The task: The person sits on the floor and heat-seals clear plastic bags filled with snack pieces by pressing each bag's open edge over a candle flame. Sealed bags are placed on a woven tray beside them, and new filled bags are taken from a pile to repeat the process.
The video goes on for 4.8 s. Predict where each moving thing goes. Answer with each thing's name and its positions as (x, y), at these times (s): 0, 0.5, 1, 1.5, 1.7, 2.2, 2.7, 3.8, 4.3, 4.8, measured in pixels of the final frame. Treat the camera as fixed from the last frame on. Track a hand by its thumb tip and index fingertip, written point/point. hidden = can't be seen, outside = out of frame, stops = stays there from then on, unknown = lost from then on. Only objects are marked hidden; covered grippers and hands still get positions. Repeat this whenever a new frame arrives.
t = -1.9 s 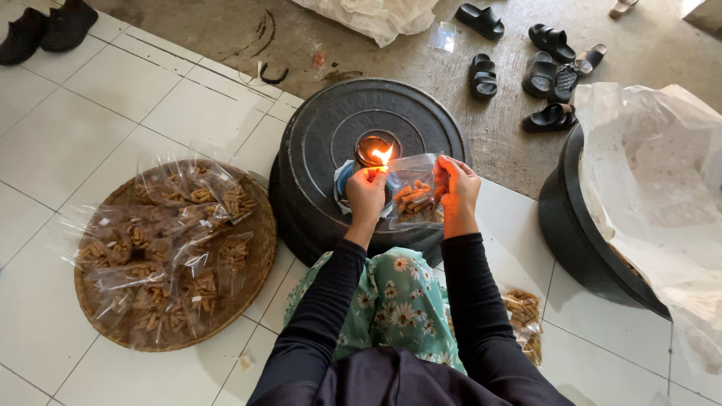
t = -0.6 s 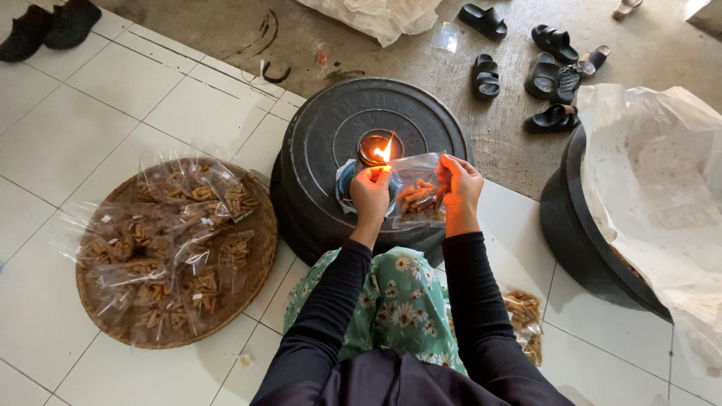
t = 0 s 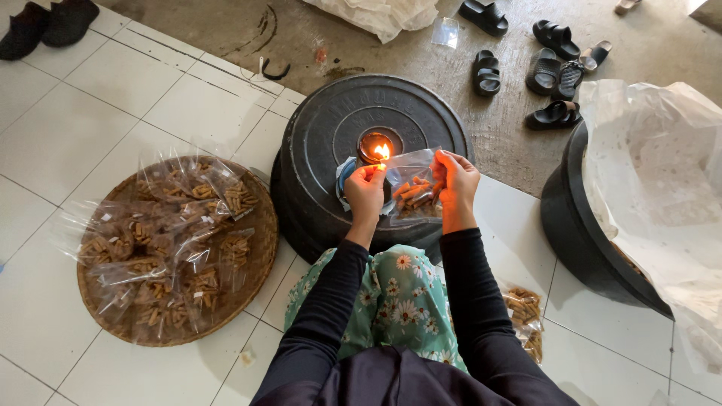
clear plastic bag of snack sticks: (413, 188) (403, 188) (398, 189) (385, 192) (381, 194) (370, 217) (391, 235) (472, 290) (486, 321) (486, 321)
left hand: (383, 163)/(381, 168) (371, 164)/(372, 168) (361, 168)/(363, 171) (349, 171)/(351, 176) (343, 174)/(346, 177) (332, 199)/(331, 200) (373, 235)/(359, 202) (465, 282)/(460, 274) (304, 244)/(305, 230) (217, 275)/(209, 256)
right hand: (441, 147)/(441, 148) (431, 148)/(430, 149) (421, 148)/(420, 149) (408, 151)/(406, 152) (401, 154)/(400, 153) (399, 181)/(397, 180) (417, 215)/(418, 213) (501, 287)/(503, 278) (585, 309)/(579, 295) (511, 316)/(512, 324)

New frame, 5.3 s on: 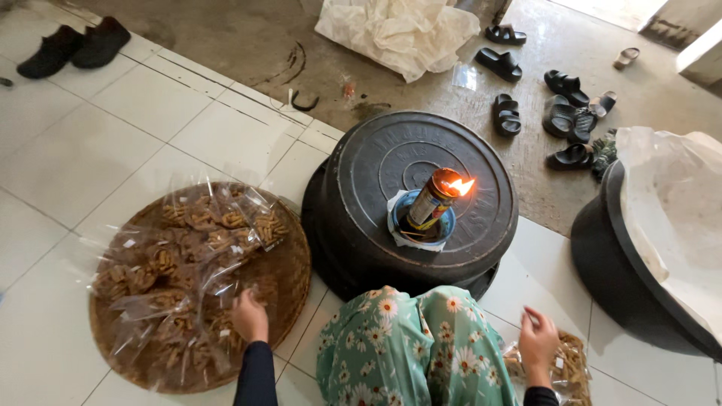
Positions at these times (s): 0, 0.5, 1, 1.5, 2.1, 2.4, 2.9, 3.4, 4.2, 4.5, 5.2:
clear plastic bag of snack sticks: (258, 293) (354, 345) (454, 307) (486, 292) (472, 287) (482, 300) (476, 305) (444, 276) (456, 305) (452, 301) (465, 300)
left hand: (247, 283)/(246, 278) (325, 308)/(330, 294) (423, 315)/(414, 250) (462, 276)/(453, 259) (448, 298)/(434, 259) (428, 279)/(424, 259) (438, 297)/(434, 267) (446, 302)/(430, 264) (451, 324)/(440, 281) (414, 270)/(403, 270) (430, 274)/(437, 256)
right hand: (525, 305)/(527, 300) (366, 376)/(362, 316) (467, 270)/(464, 273) (504, 256)/(499, 257) (516, 280)/(522, 270) (535, 306)/(521, 297) (502, 333)/(470, 314) outside/(696, 398) (473, 278)/(467, 268) (474, 268)/(467, 267) (473, 281)/(476, 256)

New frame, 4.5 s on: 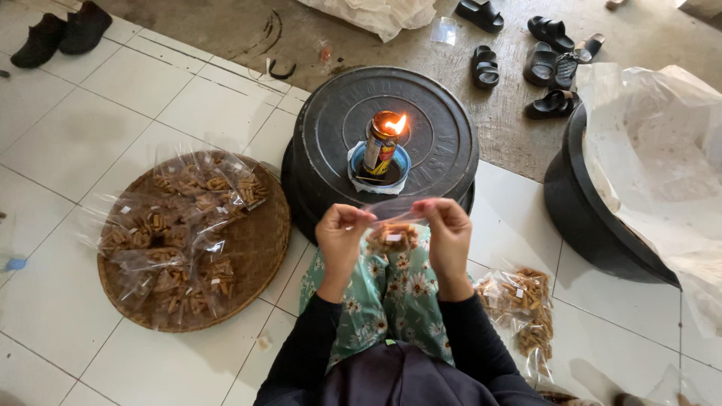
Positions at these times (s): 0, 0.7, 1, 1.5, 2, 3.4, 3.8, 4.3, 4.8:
clear plastic bag of snack sticks: (393, 230) (396, 226) (396, 229) (407, 229) (400, 231) stops
left hand: (373, 213)/(364, 214) (380, 212)/(384, 194) (380, 217)/(386, 201) (411, 225)/(411, 213) (398, 216)/(399, 208) (400, 225)/(383, 206) (399, 206)/(401, 205) (384, 202)/(394, 203) (374, 199)/(386, 199)
right hand: (425, 207)/(420, 206) (424, 218)/(426, 196) (429, 218)/(428, 209) (425, 217)/(424, 212) (415, 210)/(416, 208) (430, 202)/(429, 209) (406, 212)/(407, 201) (418, 202)/(416, 201) (422, 199)/(414, 195)

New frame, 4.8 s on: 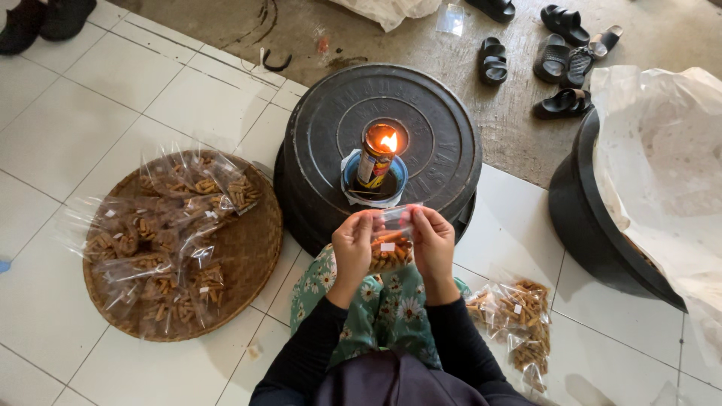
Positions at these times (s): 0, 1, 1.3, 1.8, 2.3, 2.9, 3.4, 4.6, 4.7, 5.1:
clear plastic bag of snack sticks: (390, 241) (394, 198) (394, 197) (395, 196) (398, 193) (402, 190) (405, 186) (404, 188) (406, 187) (409, 182)
left hand: (368, 212)/(380, 211) (370, 179)/(372, 175) (371, 177)/(373, 173) (371, 175)/(372, 170) (374, 174)/(376, 172) (378, 172)/(380, 171) (384, 169)/(383, 170) (377, 177)/(377, 176) (378, 174)/(379, 174) (381, 174)/(383, 172)
right hand: (419, 211)/(411, 206) (402, 157)/(399, 160) (402, 154)/(399, 155) (402, 153)/(399, 155) (405, 152)/(404, 153) (411, 149)/(408, 150) (417, 141)/(414, 144) (412, 145)/(409, 146) (414, 143)/(411, 144) (416, 138)/(414, 137)

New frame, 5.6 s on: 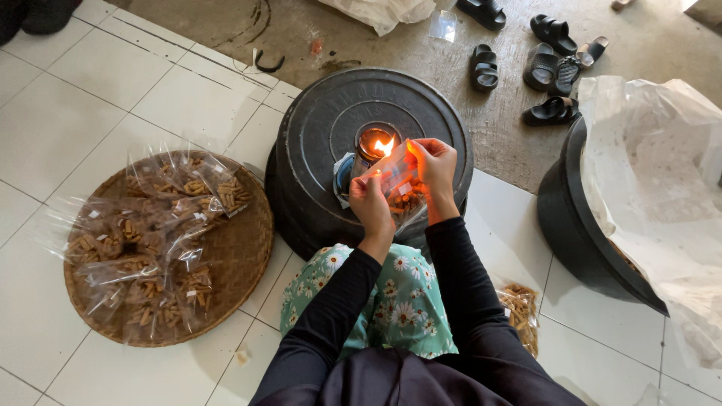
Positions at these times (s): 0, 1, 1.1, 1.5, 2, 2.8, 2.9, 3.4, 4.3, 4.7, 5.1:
clear plastic bag of snack sticks: (404, 184) (411, 181) (412, 181) (415, 180) (418, 179) (425, 177) (426, 177) (425, 176) (419, 176) (413, 178) (407, 180)
left hand: (375, 174)/(374, 179) (380, 167)/(381, 169) (382, 170)/(383, 170) (385, 168)/(386, 171) (387, 170)/(389, 170) (398, 163)/(397, 165) (399, 163)/(399, 165) (397, 162)/(394, 164) (387, 167)/(388, 168) (380, 171)/(380, 170) (376, 173)/(373, 171)
right hand: (411, 139)/(409, 140) (422, 132)/(419, 136) (423, 132)/(420, 135) (428, 131)/(426, 135) (434, 130)/(432, 134) (447, 127)/(445, 131) (448, 127)/(446, 131) (446, 125)/(444, 129) (438, 125)/(436, 129) (428, 126)/(427, 132) (422, 128)/(420, 133)

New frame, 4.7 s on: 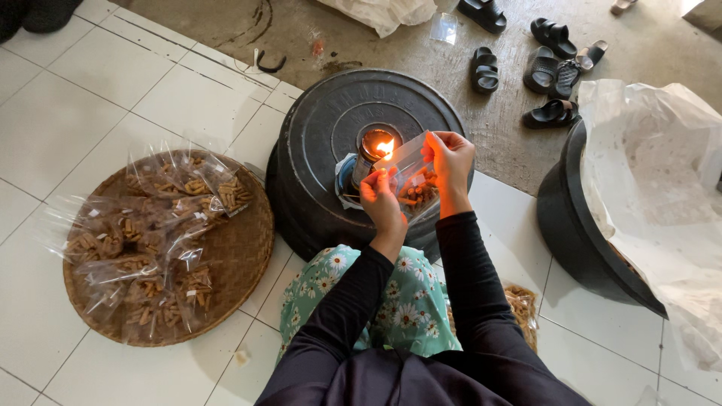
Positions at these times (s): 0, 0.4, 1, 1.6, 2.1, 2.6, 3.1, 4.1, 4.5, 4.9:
clear plastic bag of snack sticks: (414, 179) (408, 181) (399, 186) (392, 192) (378, 222) (375, 262) (377, 263) (413, 268) (469, 290) (481, 301)
left hand: (381, 172)/(381, 171) (377, 174)/(373, 172) (367, 178)/(365, 177) (357, 184)/(357, 183) (339, 219)/(338, 218) (335, 255)/(330, 254) (349, 253)/(340, 255) (385, 248)/(379, 250) (445, 259)/(440, 260) (475, 287)/(473, 282)
right hand: (429, 128)/(428, 133) (424, 130)/(421, 134) (412, 134)/(411, 138) (405, 142)/(402, 145) (409, 190)/(406, 189) (422, 280)/(491, 246) (386, 289)/(441, 252) (455, 251)/(455, 250) (519, 284)/(520, 268) (510, 303)/(507, 299)

